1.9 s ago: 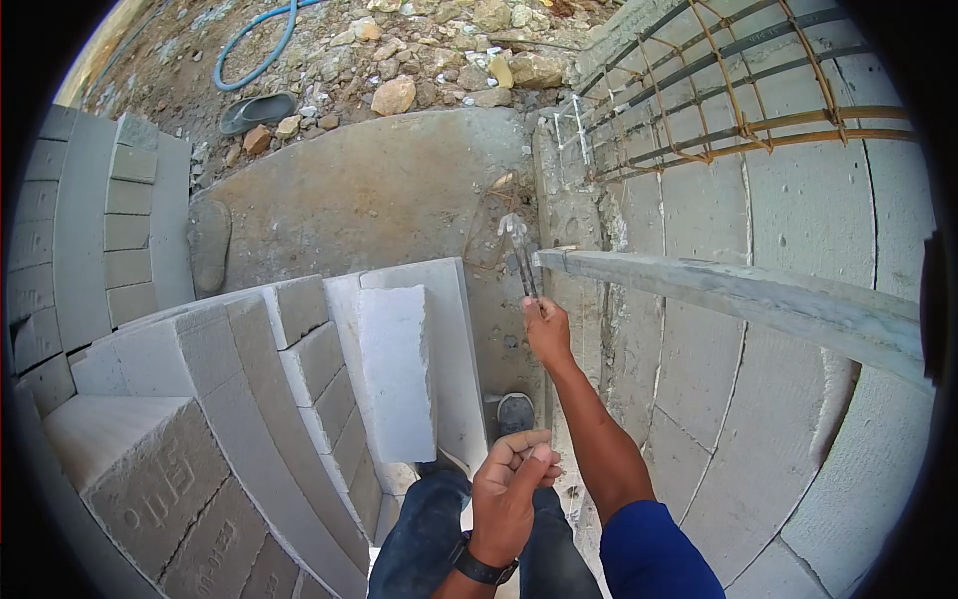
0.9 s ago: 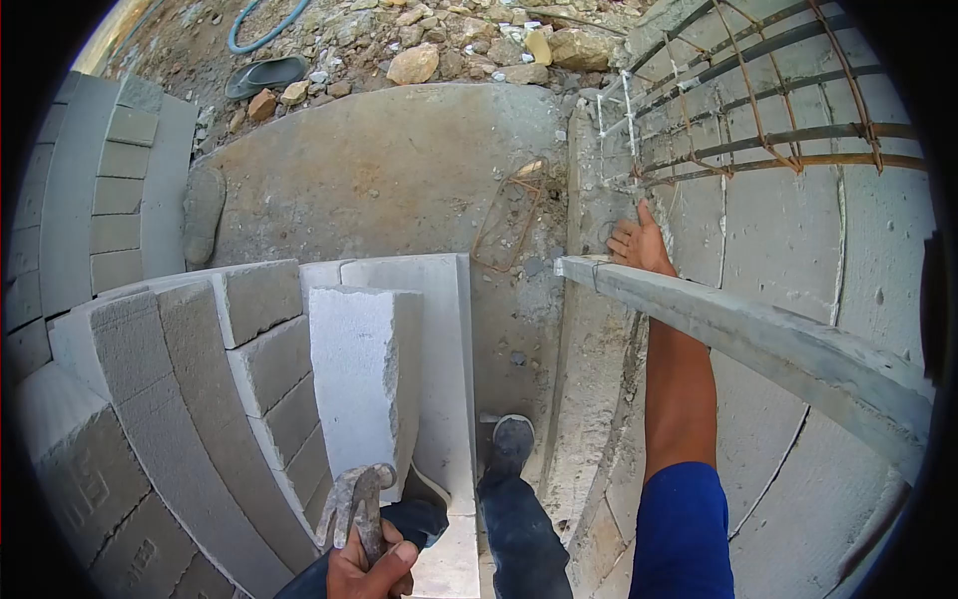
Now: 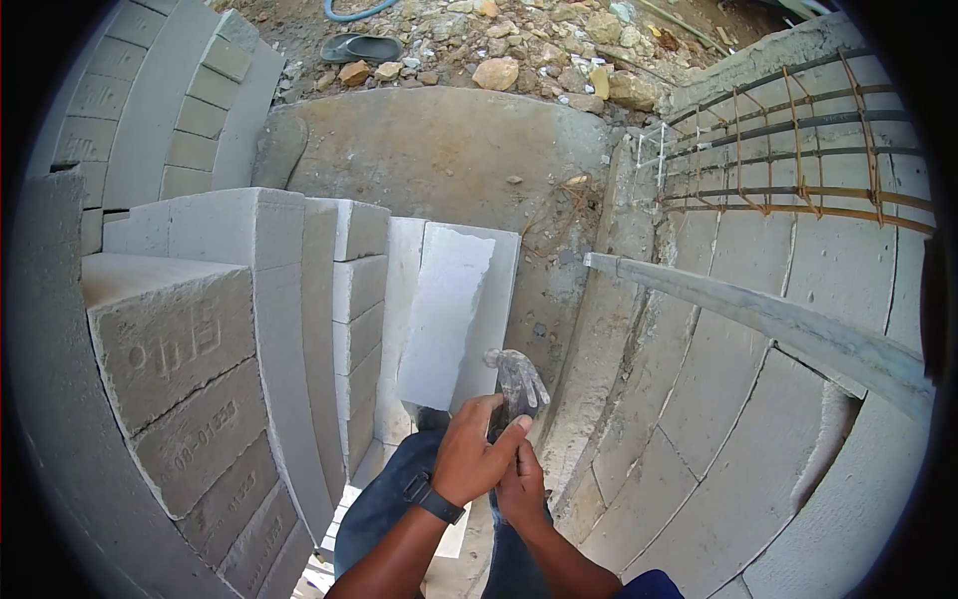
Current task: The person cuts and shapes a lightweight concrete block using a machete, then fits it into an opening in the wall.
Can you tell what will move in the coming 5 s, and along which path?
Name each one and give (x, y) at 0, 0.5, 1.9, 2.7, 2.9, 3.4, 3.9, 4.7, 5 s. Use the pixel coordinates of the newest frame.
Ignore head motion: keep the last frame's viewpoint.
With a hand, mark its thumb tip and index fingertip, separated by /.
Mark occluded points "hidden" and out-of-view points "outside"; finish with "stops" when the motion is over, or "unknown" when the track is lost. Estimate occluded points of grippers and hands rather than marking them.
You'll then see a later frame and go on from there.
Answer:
claw hammer: (518, 407) (464, 403) (511, 366) (475, 458) (477, 456) (477, 468) (470, 520) (443, 526) (443, 526)
small white concrete block: (446, 317) (448, 307) (445, 412) (423, 451) (422, 451) (424, 494) (424, 502) stops
machete: hidden hidden hidden (299, 553) (299, 553) (299, 553) (299, 553) (290, 505) (308, 532)
left hand: (520, 423)/(497, 399) (466, 359)/(408, 302) (460, 463)/(404, 427) (428, 498)/(385, 470) (426, 498)/(382, 470) (426, 533)/(394, 514) (424, 539)/(393, 521) (415, 590)/(403, 573) (409, 580)/(397, 562)
right hand: (499, 452)/(499, 436) (465, 443)/(472, 433) (501, 420)/(509, 424) (451, 500)/(458, 504) (452, 505)/(457, 507) (453, 527)/(457, 523) (432, 562)/(433, 557) (306, 553)/(303, 545) (332, 568)/(333, 557)

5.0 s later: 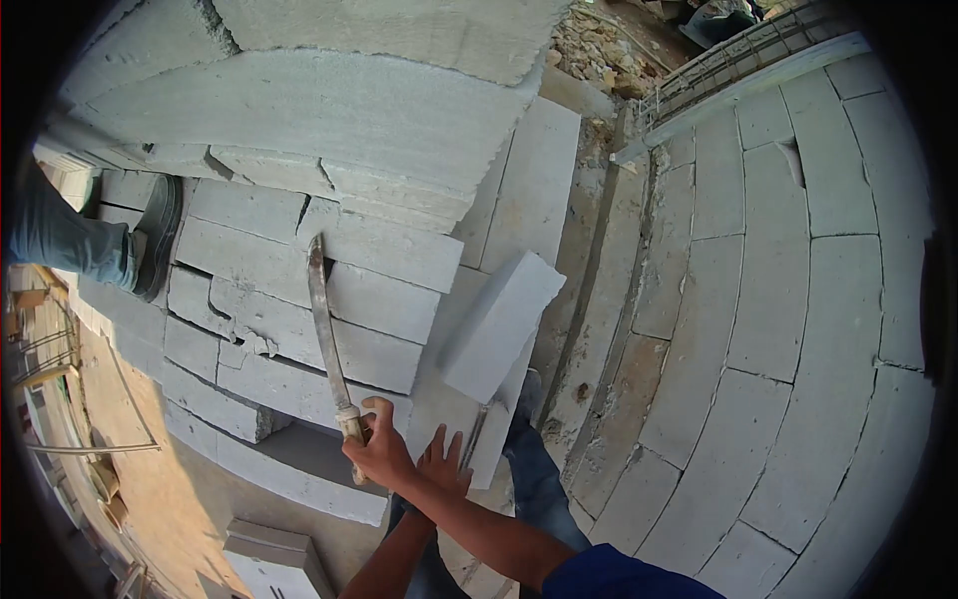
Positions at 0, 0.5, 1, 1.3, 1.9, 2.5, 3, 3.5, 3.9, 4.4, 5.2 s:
machete: (331, 352) (578, 354) (555, 272) (563, 276) (551, 263) (548, 254) (550, 233) (589, 222) (559, 238) (536, 257) (533, 271)
left hand: (467, 473)/(455, 434) (516, 386)/(497, 349) (533, 327)/(506, 273) (531, 329)/(502, 275) stops
right hand: (353, 435)/(363, 407) (606, 418)/(613, 405) (600, 313)/(604, 310) (618, 308)/(624, 299) (604, 296)/(608, 295) (592, 298)/(598, 298) (590, 286)/(593, 288) (615, 272)/(620, 274) (607, 289)/(610, 291) (586, 297)/(592, 297) (569, 304)/(573, 302)

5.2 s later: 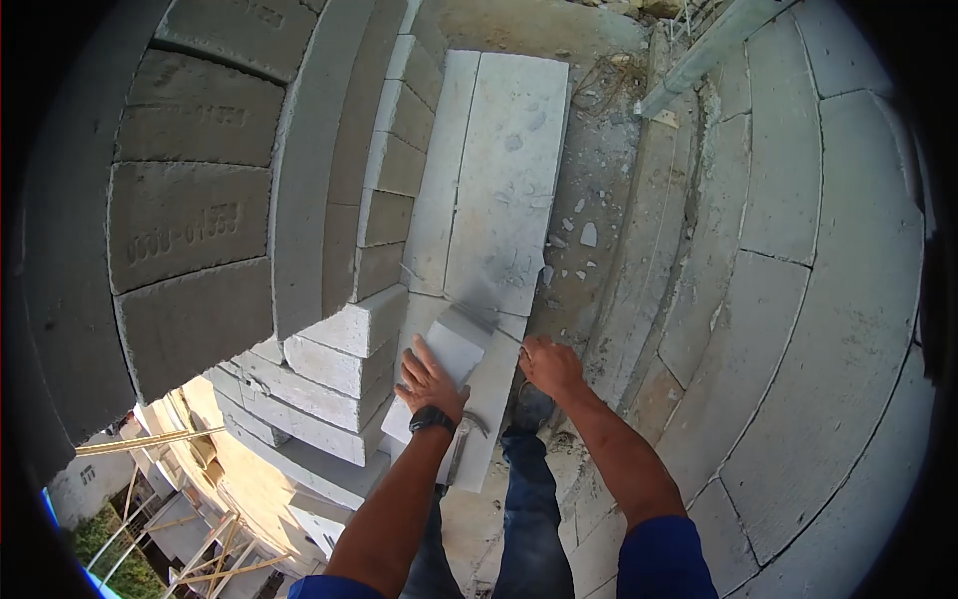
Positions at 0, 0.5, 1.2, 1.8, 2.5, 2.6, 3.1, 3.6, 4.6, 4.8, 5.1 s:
small white concrete block: (446, 359) (445, 361) (448, 360) (436, 340) (424, 395) (427, 394) (452, 337) (455, 317) stops
machete: (476, 314) (473, 299) (545, 354) (506, 297) (529, 362) (525, 367) (542, 288) (527, 281) (487, 295) (518, 253) (488, 297)
left hand: (465, 389)/(410, 336) (464, 392)/(411, 339) (459, 395)/(407, 341) (445, 400)/(376, 371) (428, 439)/(373, 395) (428, 436)/(376, 394) (441, 386)/(394, 336) (454, 357)/(407, 295) (451, 360)/(405, 298) stops
right hand: (521, 354)/(528, 351) (527, 354)/(535, 351) (545, 421)/(553, 425) (538, 345)/(546, 345) (531, 432)/(542, 435) (528, 437)/(540, 440) (546, 347)/(557, 345) (535, 416)/(553, 395) (535, 384)/(549, 375) (524, 425)/(545, 406) (532, 391)/(551, 384)

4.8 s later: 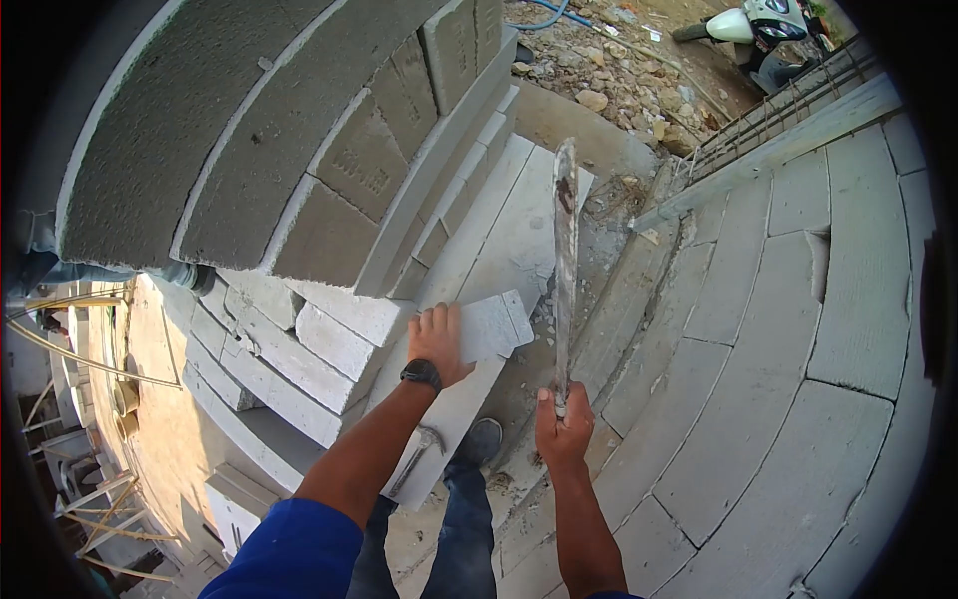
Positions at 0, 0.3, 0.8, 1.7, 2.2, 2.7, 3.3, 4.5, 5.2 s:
machete: (564, 285) (515, 317) (598, 281) (516, 299) (517, 313) (514, 307) (513, 297) (616, 281) (510, 306)
left hand: (467, 361)/(452, 306) (470, 362)/(449, 306) (486, 358)/(462, 294) (492, 351)/(471, 294) stops
right hand: (540, 394)/(555, 383) (529, 391)/(542, 389) (548, 399)/(564, 388) (534, 383)/(546, 372) (535, 382)/(546, 384) (533, 367)/(544, 369) (536, 369)/(545, 363) (551, 355)/(559, 360) (528, 368)/(537, 368)

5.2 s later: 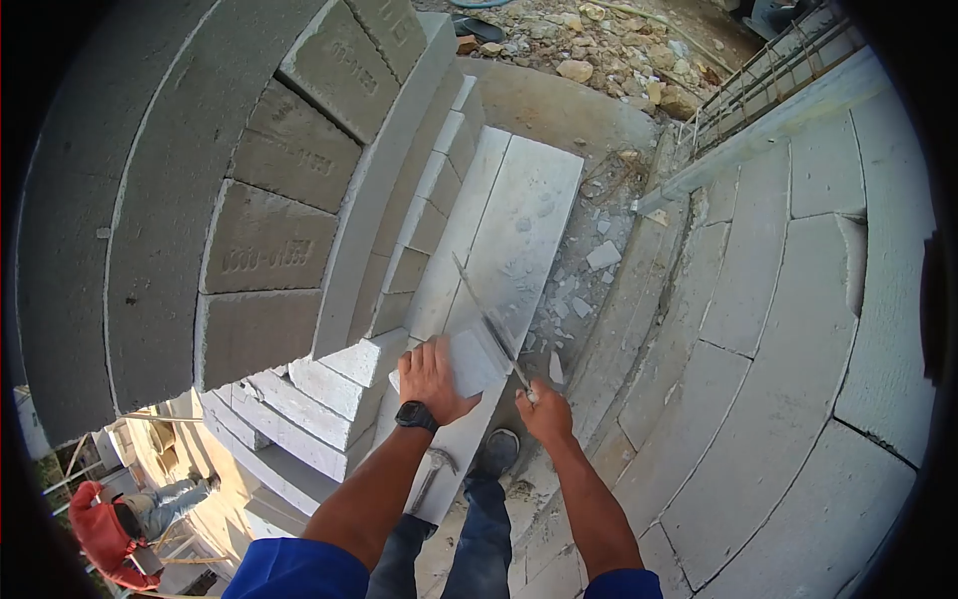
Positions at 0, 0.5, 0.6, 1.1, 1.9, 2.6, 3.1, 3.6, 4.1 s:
machete: (495, 331) (497, 324) (513, 302) (511, 297) (494, 324) (516, 306) (501, 321) (495, 323) (492, 326)
right hand: (521, 398)/(531, 395) (521, 389)/(533, 390) (525, 386)/(536, 388) (520, 382)/(530, 383) (519, 384)/(529, 384) (514, 373)/(524, 372) (520, 380)/(530, 380) stops

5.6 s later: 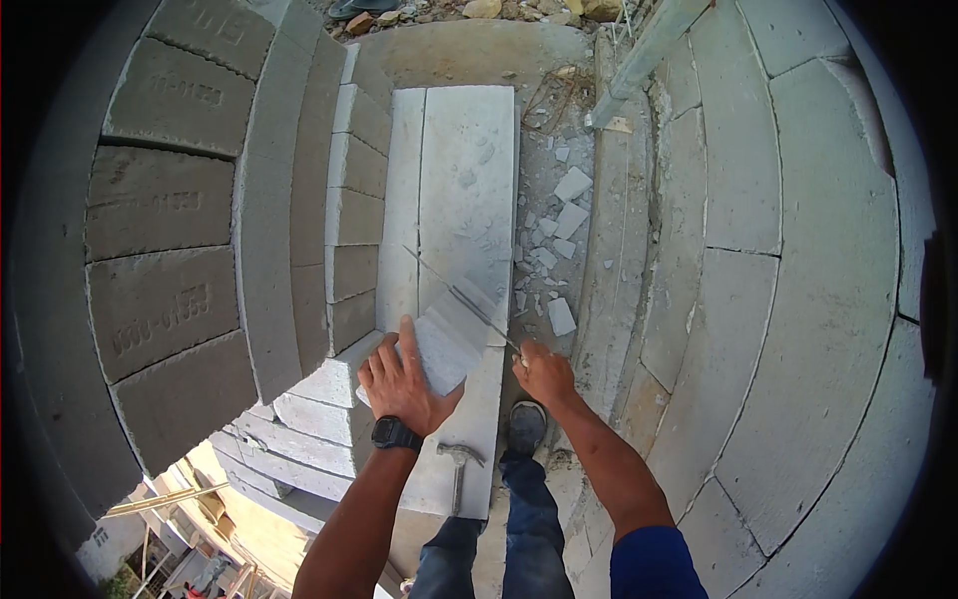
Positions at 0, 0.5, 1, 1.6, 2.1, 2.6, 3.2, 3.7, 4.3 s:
machete: (467, 304) (463, 315) (441, 319) (465, 302) (469, 302) (489, 292) (501, 299) (500, 392) (519, 339)
right hand: (516, 362)/(525, 355) (517, 370)/(526, 365) (509, 372)/(521, 364) (511, 359)/(521, 355) (514, 358)/(526, 352) (486, 362)/(498, 369) (507, 378)/(517, 378) (503, 443)/(516, 446) (523, 404)/(537, 404)

